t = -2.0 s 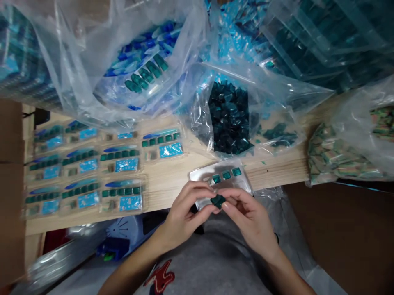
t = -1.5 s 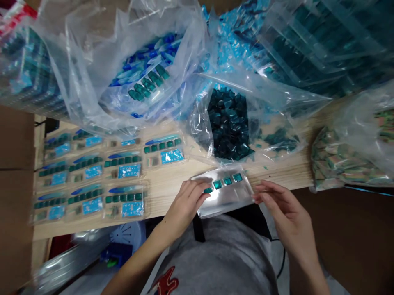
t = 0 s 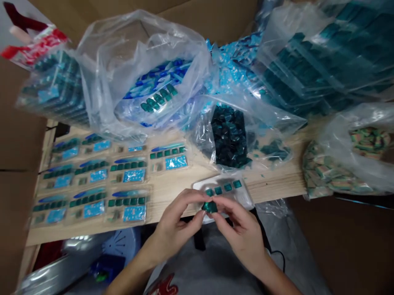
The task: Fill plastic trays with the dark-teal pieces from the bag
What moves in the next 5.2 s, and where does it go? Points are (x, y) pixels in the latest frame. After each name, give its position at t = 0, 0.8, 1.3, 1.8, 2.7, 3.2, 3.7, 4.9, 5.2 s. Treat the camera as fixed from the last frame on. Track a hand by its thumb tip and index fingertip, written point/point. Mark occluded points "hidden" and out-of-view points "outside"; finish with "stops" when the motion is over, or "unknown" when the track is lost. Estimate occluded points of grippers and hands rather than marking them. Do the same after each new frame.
clear plastic blister tray: (224, 193) (223, 197) (223, 196) (220, 196) (223, 199) (143, 94) (158, 102) stops
dark-teal piece: (210, 207) (200, 199) (200, 198) (200, 198) (200, 200) hidden hidden hidden hidden
handful of dark-teal pieces: hidden hidden hidden hidden hidden hidden hidden (229, 169) (235, 178)
left hand: (201, 211)/(208, 199) (203, 201)/(204, 199) (220, 216)/(220, 223) (222, 217)/(220, 224) (224, 227)/(229, 218) (137, 115)/(150, 106) (216, 143)/(225, 136) (229, 181)/(247, 154) (215, 177)/(235, 165)
right hand: (214, 212)/(208, 201) (253, 203)/(251, 195) (252, 205)/(247, 196) (253, 208)/(247, 200) (249, 213)/(246, 195) (237, 217)/(233, 200) (235, 208)/(227, 197) (241, 155)/(224, 153) (229, 177)/(226, 159)

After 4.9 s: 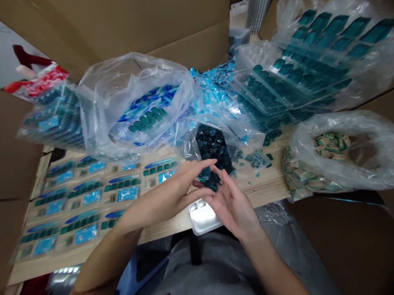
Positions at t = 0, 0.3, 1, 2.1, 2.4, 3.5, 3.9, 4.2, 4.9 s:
handful of dark-teal pieces: (209, 179) (213, 186) (219, 204) (233, 220) (226, 221) (218, 221) (214, 218) (215, 217) (217, 234)
dark-teal piece: hidden (201, 185) (192, 192) (214, 227) (207, 217) (203, 214) (190, 208) (201, 209) (203, 219)
left hand: (210, 190)/(223, 164) (197, 187)/(212, 175) (191, 193)/(196, 187) (202, 235)/(208, 224) (200, 226)/(203, 214) (195, 216)/(202, 216) (184, 203)/(186, 213) (198, 215)/(200, 210) (199, 224)/(200, 226)
right hand: (219, 165)/(205, 164) (207, 186)/(205, 171) (218, 203)/(215, 198) (218, 224)/(217, 219) (213, 219)/(211, 223) (210, 217)/(207, 225) (203, 217)/(203, 223) (202, 215)/(201, 218) (209, 224)/(209, 239)

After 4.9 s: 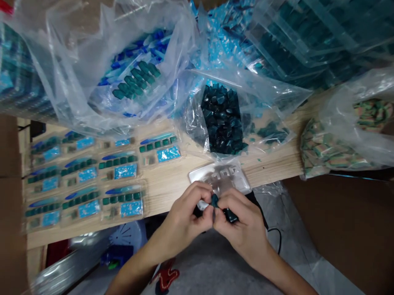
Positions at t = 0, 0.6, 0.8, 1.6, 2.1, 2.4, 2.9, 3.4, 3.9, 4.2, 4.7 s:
handful of dark-teal pieces: (230, 216) (222, 218) (223, 223) (227, 211) (234, 200) (238, 192) (244, 180) (246, 189) (270, 186) (266, 184) (260, 188)
dark-teal piece: (214, 200) (204, 200) (202, 204) (211, 215) (234, 170) (233, 170) (236, 173) stops
dark-teal piece: hidden hidden hidden hidden hidden hidden (223, 190) (218, 189) (228, 177) stops
left hand: (209, 204)/(210, 207) (200, 200)/(206, 190) (200, 201)/(209, 196) (202, 212)/(217, 203) (205, 193)/(211, 184) (201, 189)/(211, 181) (222, 188)/(225, 182) (215, 185)/(223, 179) (226, 181)/(230, 175) (229, 183)/(232, 179) (220, 185)/(226, 179)
right hand: (221, 205)/(221, 220) (211, 208)/(207, 222) (210, 211)/(205, 222) (210, 213)/(210, 211) (240, 173)/(232, 168) (239, 174)/(229, 170) (233, 183)/(231, 179) (233, 188)/(231, 184) (260, 187)/(261, 176) (258, 182)/(259, 174) (246, 187)/(245, 178)

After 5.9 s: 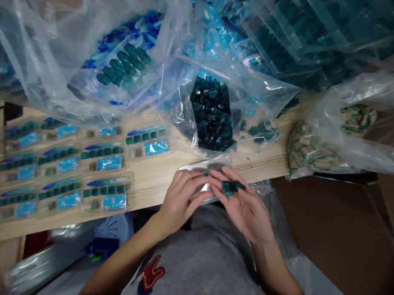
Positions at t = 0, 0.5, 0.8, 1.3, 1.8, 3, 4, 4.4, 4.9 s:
handful of dark-teal pieces: (233, 188) (230, 184) (217, 192) (220, 189) (215, 203) hidden hidden hidden hidden
dark-teal piece: hidden (206, 190) (204, 193) (208, 182) (202, 198) (196, 177) stops
dark-teal piece: hidden hidden hidden hidden hidden (203, 192) (185, 178) (186, 182) (186, 182)
left hand: (212, 192)/(214, 177) (203, 195)/(208, 187) (199, 197)/(204, 194) (195, 180)/(204, 173) (200, 203)/(196, 200) (199, 200)/(207, 191) (184, 183)/(182, 177) (186, 186)/(188, 180) (206, 203)/(205, 205)
right hand: (237, 186)/(228, 170) (226, 182)/(217, 169) (202, 195)/(201, 182) (209, 185)/(207, 173) (202, 201)/(200, 194) (206, 194)/(202, 167) (237, 179)/(234, 174) (236, 180)/(233, 173) (238, 186)/(232, 177)

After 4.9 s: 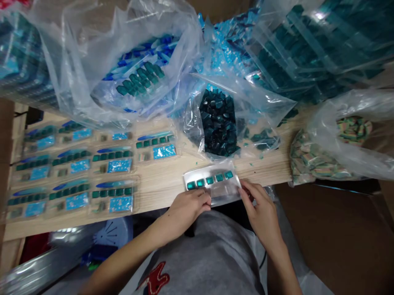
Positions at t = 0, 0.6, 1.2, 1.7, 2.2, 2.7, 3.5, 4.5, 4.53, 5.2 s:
clear plastic blister tray: (212, 185) (217, 184) (107, 139) (141, 78) (133, 77) stops
dark-teal piece: (228, 175) (231, 171) (145, 128) hidden hidden hidden hidden hidden hidden hidden
dark-teal piece: (219, 177) (220, 172) (133, 136) hidden hidden hidden hidden hidden hidden hidden
dark-teal piece: (210, 180) (210, 175) (123, 144) hidden hidden hidden hidden hidden hidden hidden
dark-teal piece: (201, 183) (200, 177) (112, 155) hidden hidden hidden hidden hidden hidden hidden
dark-teal piece: (191, 185) (189, 180) (101, 165) hidden hidden hidden hidden hidden hidden hidden
handful of dark-teal pieces: hidden hidden hidden hidden hidden (223, 110) (224, 160) (211, 193) (212, 193) (245, 188)
dark-teal piece: hidden hidden hidden hidden hidden hidden (201, 151) (189, 193) (190, 191) (183, 181)
left hand: (210, 207)/(210, 209) (203, 203)/(206, 209) (47, 141)/(62, 153) (132, 92)/(133, 90) (214, 136)/(227, 120) (223, 117)/(227, 113) (198, 156)/(203, 143) (188, 202)/(188, 189) (189, 201)/(190, 189) (184, 187)/(184, 180)
right hand: (241, 190)/(236, 181) (235, 197)/(242, 174) (237, 189)/(236, 175) (235, 187)/(233, 176) (237, 189)/(231, 178) (256, 185)/(244, 173) (213, 156)/(209, 151) (193, 196)/(193, 195) (195, 194)/(193, 191) (232, 182)/(232, 185)

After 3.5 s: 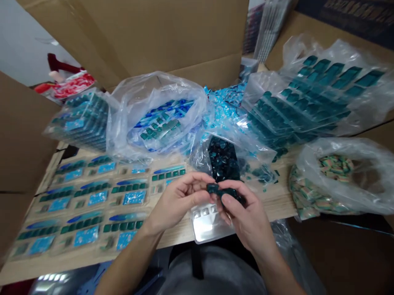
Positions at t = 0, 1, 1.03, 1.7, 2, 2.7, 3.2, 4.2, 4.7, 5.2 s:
handful of dark-teal pieces: (229, 195) (220, 224) (221, 224) (249, 221) (253, 217) (248, 216) (244, 216) (244, 217) (237, 227) (233, 223)
dark-teal piece: (212, 188) (202, 224) (202, 222) (192, 215) (192, 213) (188, 208) (193, 206) stops
left hand: (211, 192)/(213, 182) (200, 233)/(202, 220) (201, 233)/(203, 220) (192, 220)/(192, 213) (194, 220)/(196, 211) (189, 212)/(190, 205) (194, 211)/(195, 203) (227, 225)/(235, 215) (217, 228)/(215, 224) (200, 209)/(204, 211)
right hand: (221, 192)/(217, 187) (205, 227)/(205, 226) (206, 226)/(205, 223) (237, 216)/(237, 219) (240, 211)/(241, 213) (236, 209)/(237, 212) (234, 210)/(234, 212) (245, 209)/(236, 205) (224, 225)/(222, 219) (223, 219)/(222, 217)

